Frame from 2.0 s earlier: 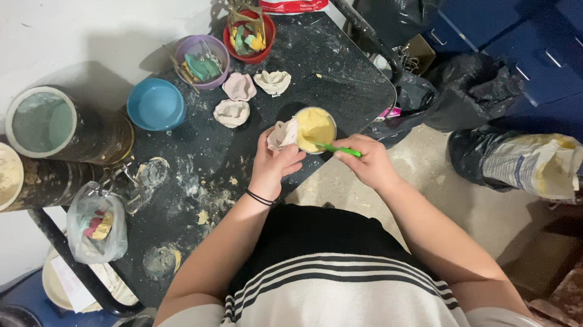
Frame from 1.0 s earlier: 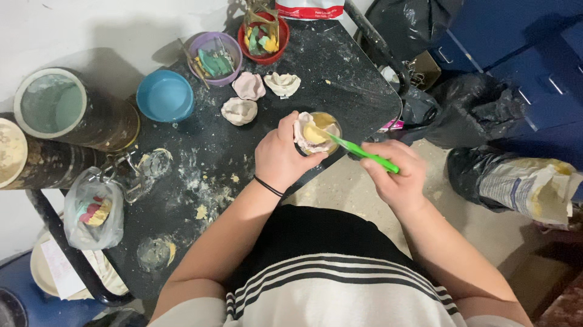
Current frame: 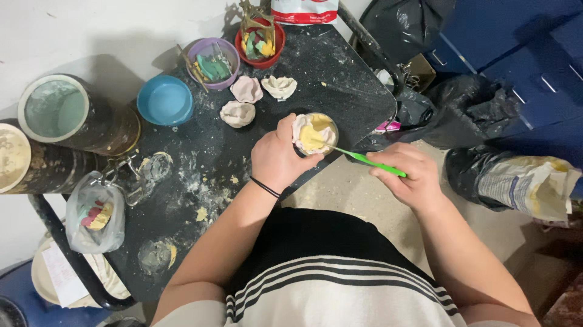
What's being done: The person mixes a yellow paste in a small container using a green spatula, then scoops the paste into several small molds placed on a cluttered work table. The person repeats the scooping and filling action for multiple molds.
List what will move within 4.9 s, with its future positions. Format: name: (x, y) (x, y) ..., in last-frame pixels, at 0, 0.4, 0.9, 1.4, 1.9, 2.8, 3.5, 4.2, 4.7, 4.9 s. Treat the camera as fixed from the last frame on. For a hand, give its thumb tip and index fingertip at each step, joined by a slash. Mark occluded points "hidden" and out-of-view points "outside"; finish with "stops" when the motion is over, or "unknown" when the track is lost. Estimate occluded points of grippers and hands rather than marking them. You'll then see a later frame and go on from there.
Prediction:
green spatula: (361, 158) (368, 149) (360, 156) (351, 154) (351, 147) (370, 137) (336, 133) (339, 135) stops
pale pink dental impression mold: (312, 137) (312, 137) (313, 137) (314, 139) (313, 141) (302, 138) (305, 148) stops
left hand: (319, 156)/(291, 118) (318, 155)/(293, 116) (323, 158)/(292, 117) (324, 161)/(293, 121) (324, 163)/(295, 126) (309, 159)/(282, 117) (312, 167)/(287, 131) (310, 166)/(289, 129) stops
right hand: (369, 168)/(367, 157) (380, 158)/(380, 148) (374, 166)/(373, 155) (364, 157)/(362, 151) (365, 148)/(360, 145) (377, 142)/(381, 134) (342, 130)/(341, 130) stops

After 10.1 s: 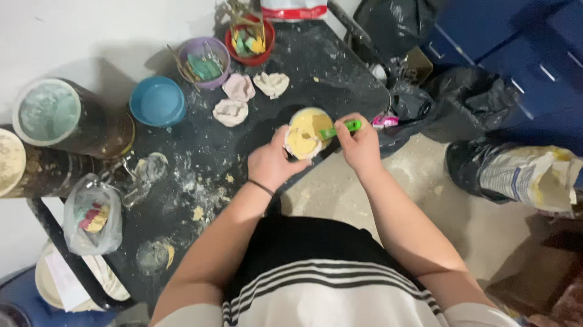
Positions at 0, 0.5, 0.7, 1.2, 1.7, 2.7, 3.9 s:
green spatula: (332, 131) (340, 126) (335, 131) (339, 142) (364, 121) (349, 130) (359, 126)
pale pink dental impression mold: (302, 144) (294, 141) (288, 139) (288, 135) (301, 133) (305, 134) (300, 132)
left hand: (310, 164)/(285, 129) (303, 163)/(278, 124) (299, 156)/(276, 127) (299, 151)/(281, 125) (301, 152)/(284, 107) (308, 158)/(291, 115) (305, 153)/(284, 110)
right hand: (340, 125)/(338, 125) (344, 125)/(343, 121) (338, 133)/(337, 129) (357, 134)/(351, 135) (381, 117)/(380, 113) (359, 133)/(361, 124) (368, 131)/(374, 119)

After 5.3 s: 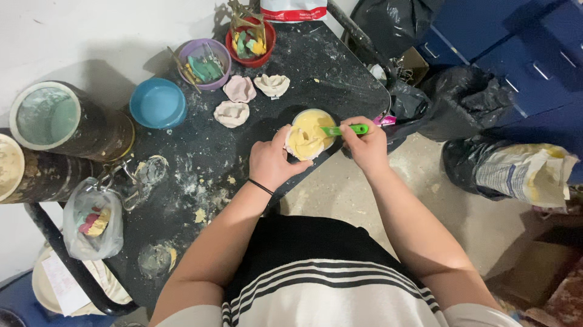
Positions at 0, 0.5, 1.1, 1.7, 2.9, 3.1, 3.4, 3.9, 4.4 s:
green spatula: (339, 131) (340, 130) (341, 129) (342, 128) (348, 103) (344, 102) (355, 108) (359, 112) (343, 138)
pale pink dental impression mold: (304, 144) (307, 144) (307, 143) (308, 143) (313, 124) (313, 129) (308, 127) (296, 119) (297, 126)
left hand: (310, 163)/(288, 127) (311, 164)/(292, 128) (313, 162)/(291, 126) (314, 163)/(292, 126) (307, 150)/(312, 105) (305, 155)/(312, 110) (303, 154)/(307, 110) (304, 143)/(283, 97) (308, 139)/(289, 115)
right hand: (343, 128)/(344, 126) (345, 126)/(345, 124) (346, 126)/(346, 125) (345, 125)/(346, 123) (358, 94)/(356, 95) (355, 90)/(353, 92) (361, 97)/(362, 96) (370, 109)/(369, 102) (353, 133)/(350, 130)

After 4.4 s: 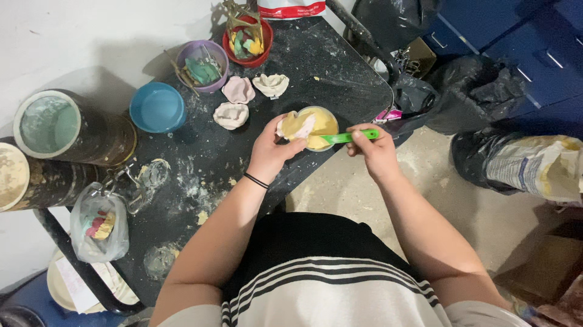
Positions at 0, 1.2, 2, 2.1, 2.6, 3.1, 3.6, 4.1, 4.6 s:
green spatula: (343, 138) (342, 143) (343, 128) (347, 124) (351, 118) (340, 142) (361, 132) (346, 134) (353, 119)
pale pink dental impression mold: (295, 127) (313, 130) (312, 131) (313, 130) (291, 124) (297, 126) (291, 123) (311, 128) (314, 130)
left hand: (306, 140)/(287, 116) (326, 150)/(295, 109) (320, 151)/(296, 108) (320, 151)/(296, 109) (305, 144)/(271, 104) (311, 141)/(284, 113) (306, 140)/(273, 103) (317, 149)/(294, 104) (320, 151)/(299, 105)
right hand: (352, 133)/(349, 129) (347, 147)/(348, 138) (349, 126)/(350, 123) (356, 121)/(357, 120) (365, 113)/(364, 111) (350, 138)/(348, 134) (381, 128)/(374, 131) (349, 135)/(353, 130) (358, 119)/(363, 117)

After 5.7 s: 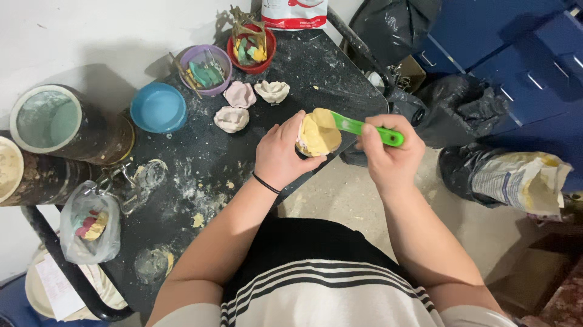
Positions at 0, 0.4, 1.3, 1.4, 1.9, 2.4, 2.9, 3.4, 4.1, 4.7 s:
green spatula: (358, 127) (358, 141) (366, 144) (374, 142) (369, 136) (371, 141) (381, 138) (381, 135) (385, 132) (343, 142)
pale pink dental impression mold: (316, 135) (313, 134) (314, 135) (315, 135) (317, 138) (314, 137) (314, 137) (313, 136) (312, 136) (292, 97)
left hand: (322, 157)/(303, 112) (317, 155)/(298, 111) (317, 155)/(298, 113) (316, 155)/(298, 113) (318, 157)/(301, 114) (317, 157)/(298, 113) (315, 158)/(296, 114) (314, 157)/(294, 112) (314, 156)/(294, 112) (300, 118)/(275, 81)
right hand: (365, 125)/(367, 123) (368, 143)/(369, 139) (377, 150)/(381, 143) (386, 147)/(388, 141) (371, 142)/(375, 135) (385, 148)/(386, 141) (393, 143)/(395, 137) (392, 139)/(395, 133) (391, 136)/(394, 128) (347, 144)/(353, 133)

